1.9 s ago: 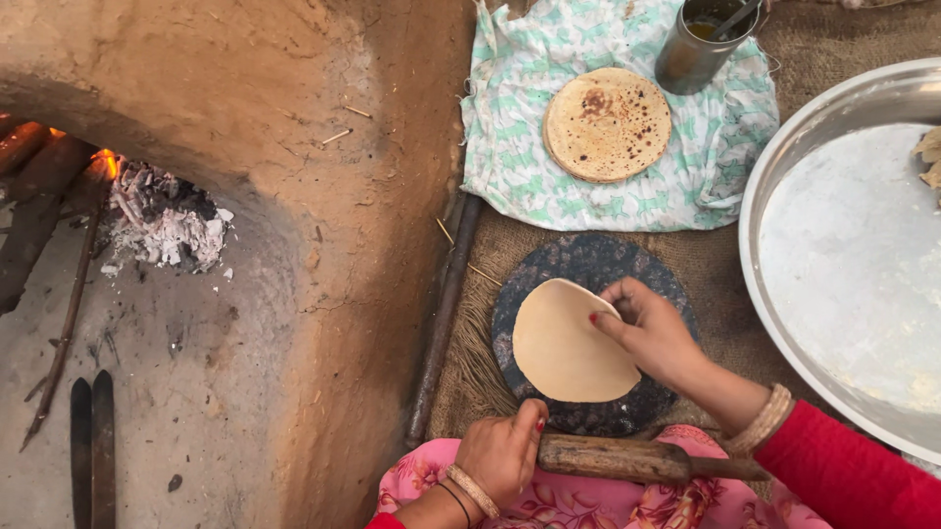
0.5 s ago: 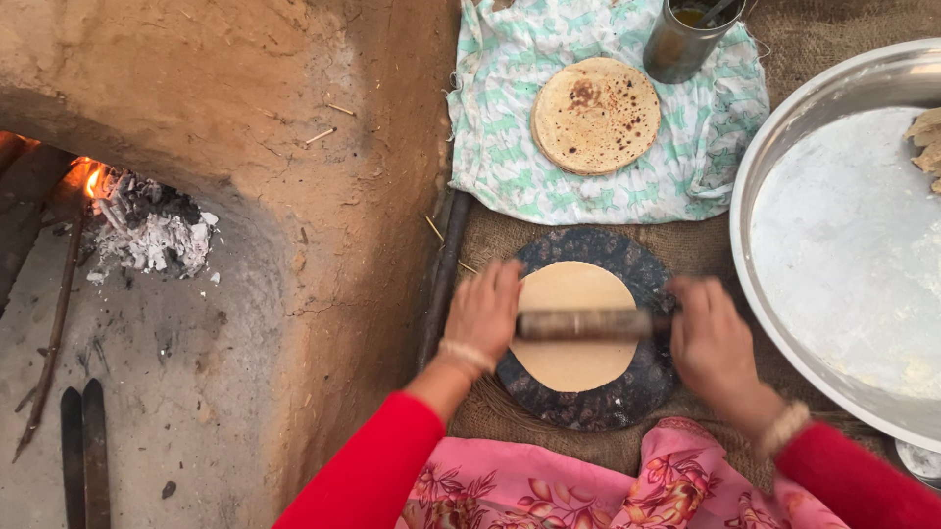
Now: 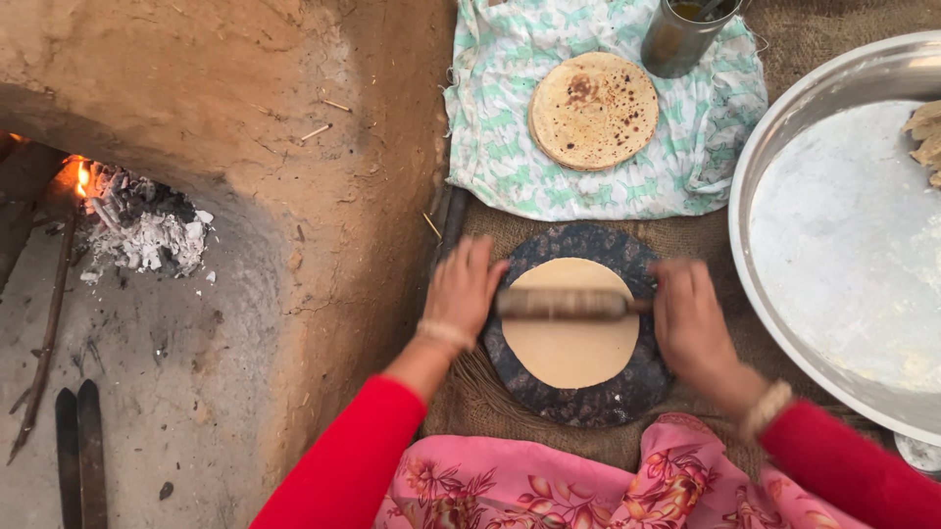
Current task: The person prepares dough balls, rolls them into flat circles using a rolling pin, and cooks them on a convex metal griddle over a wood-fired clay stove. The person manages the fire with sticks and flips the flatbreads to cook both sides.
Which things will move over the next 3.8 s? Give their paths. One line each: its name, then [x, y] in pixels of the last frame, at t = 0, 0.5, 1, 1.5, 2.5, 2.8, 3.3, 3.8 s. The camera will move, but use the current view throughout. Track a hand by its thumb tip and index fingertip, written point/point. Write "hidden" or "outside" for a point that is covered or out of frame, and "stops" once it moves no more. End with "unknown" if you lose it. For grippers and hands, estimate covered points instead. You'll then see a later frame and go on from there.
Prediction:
wooden rolling pin: [563, 304] [563, 348] [576, 440] [588, 454] [574, 344] [576, 349] [595, 434] [597, 441]
left hand: [503, 266]/[487, 239] [487, 319]/[498, 300] [510, 398]/[507, 393] [521, 408]/[518, 399] [512, 303]/[500, 295] [510, 308]/[503, 304] [531, 395]/[527, 389] [529, 405]/[527, 398]
right hand: [663, 289]/[659, 267] [664, 348]/[655, 325] [611, 301]/[604, 262] [578, 302]/[566, 283] [666, 309]/[666, 291] [670, 314]/[662, 288] [593, 290]/[591, 251] [565, 320]/[551, 302]

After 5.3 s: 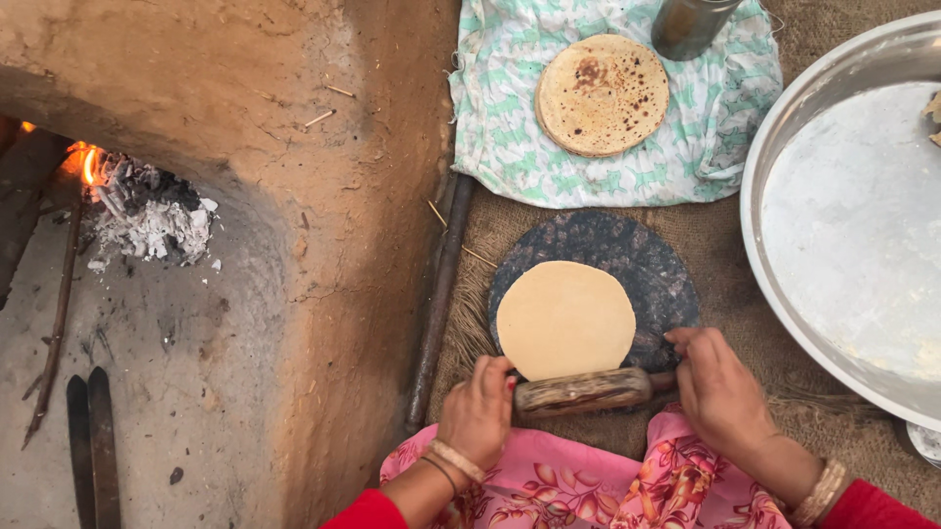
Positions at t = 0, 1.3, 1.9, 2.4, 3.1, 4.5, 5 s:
wooden rolling pin: [582, 392] [601, 433] [608, 449] [588, 429] [569, 279] [587, 400] [599, 423]
raw rolled dough circle: [566, 320] [566, 320] [549, 340] [565, 315] [565, 315] [565, 315] [563, 326]
left hand: [506, 386]/[506, 363] [527, 406]/[530, 392] [532, 420]/[534, 401] [513, 405]/[513, 394] [497, 249]/[492, 233] [517, 388]/[516, 380] [526, 408]/[526, 391]
right hand: [684, 362]/[676, 338] [595, 286]/[592, 247] [558, 326]/[539, 314] [668, 365]/[661, 346] [668, 234]/[660, 211] [617, 300]/[608, 272] [564, 288]/[570, 274]

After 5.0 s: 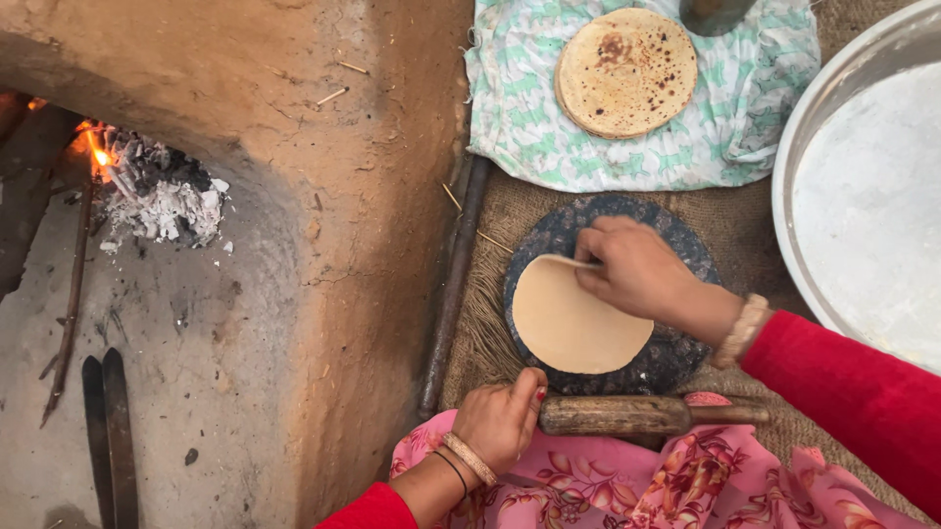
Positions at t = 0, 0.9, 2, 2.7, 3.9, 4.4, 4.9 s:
wooden rolling pin: [615, 416] [594, 394] [607, 360] [618, 370] [927, 185] [898, 211] outside
left hand: [539, 398]/[539, 381] [520, 379]/[519, 371] [531, 375]/[531, 346] [544, 374]/[546, 357] [872, 275]/[842, 210] [825, 295]/[801, 234] [654, 254]/[661, 168]
right hand: [581, 276]/[588, 261] [684, 364]/[687, 349] [705, 302]/[696, 281] [698, 325]/[692, 306] [882, 236]/[899, 254] [860, 260]/[936, 246] [837, 236]/[850, 210]

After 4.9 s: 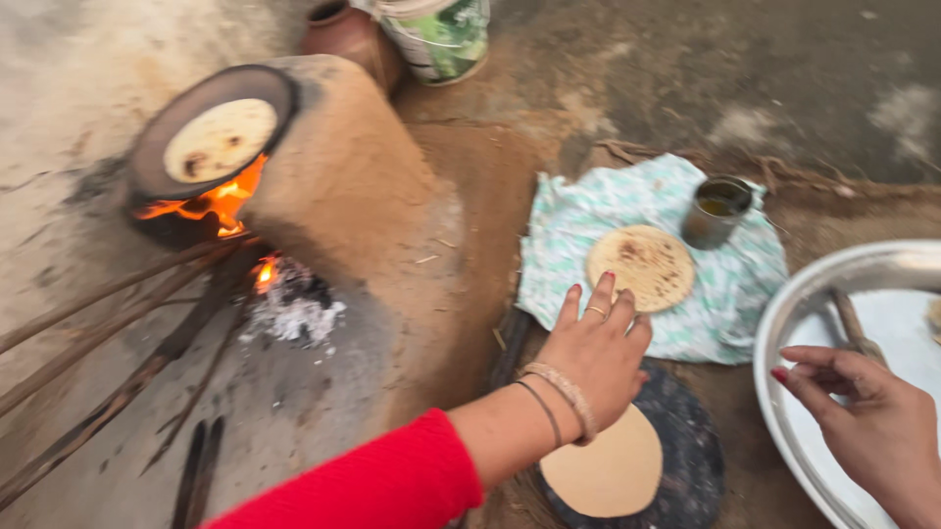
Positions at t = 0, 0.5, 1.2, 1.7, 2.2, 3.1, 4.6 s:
half-cooked flatbread with dark spots: [221, 140] [221, 140] [221, 140] [221, 140] [239, 150] [253, 144] [230, 149]
left hand: [642, 378]/[641, 317] [531, 425]/[520, 348] [348, 371]/[314, 313] [241, 346]/[199, 288] [257, 357]/[222, 299] [267, 363]/[235, 309] [277, 356]/[251, 298]
right hand: [786, 379]/[792, 360] [641, 388]/[616, 362] [370, 317]/[348, 265] [240, 232]/[211, 202] [229, 142]/[213, 124] [239, 145]/[225, 135] [265, 129]/[264, 120]

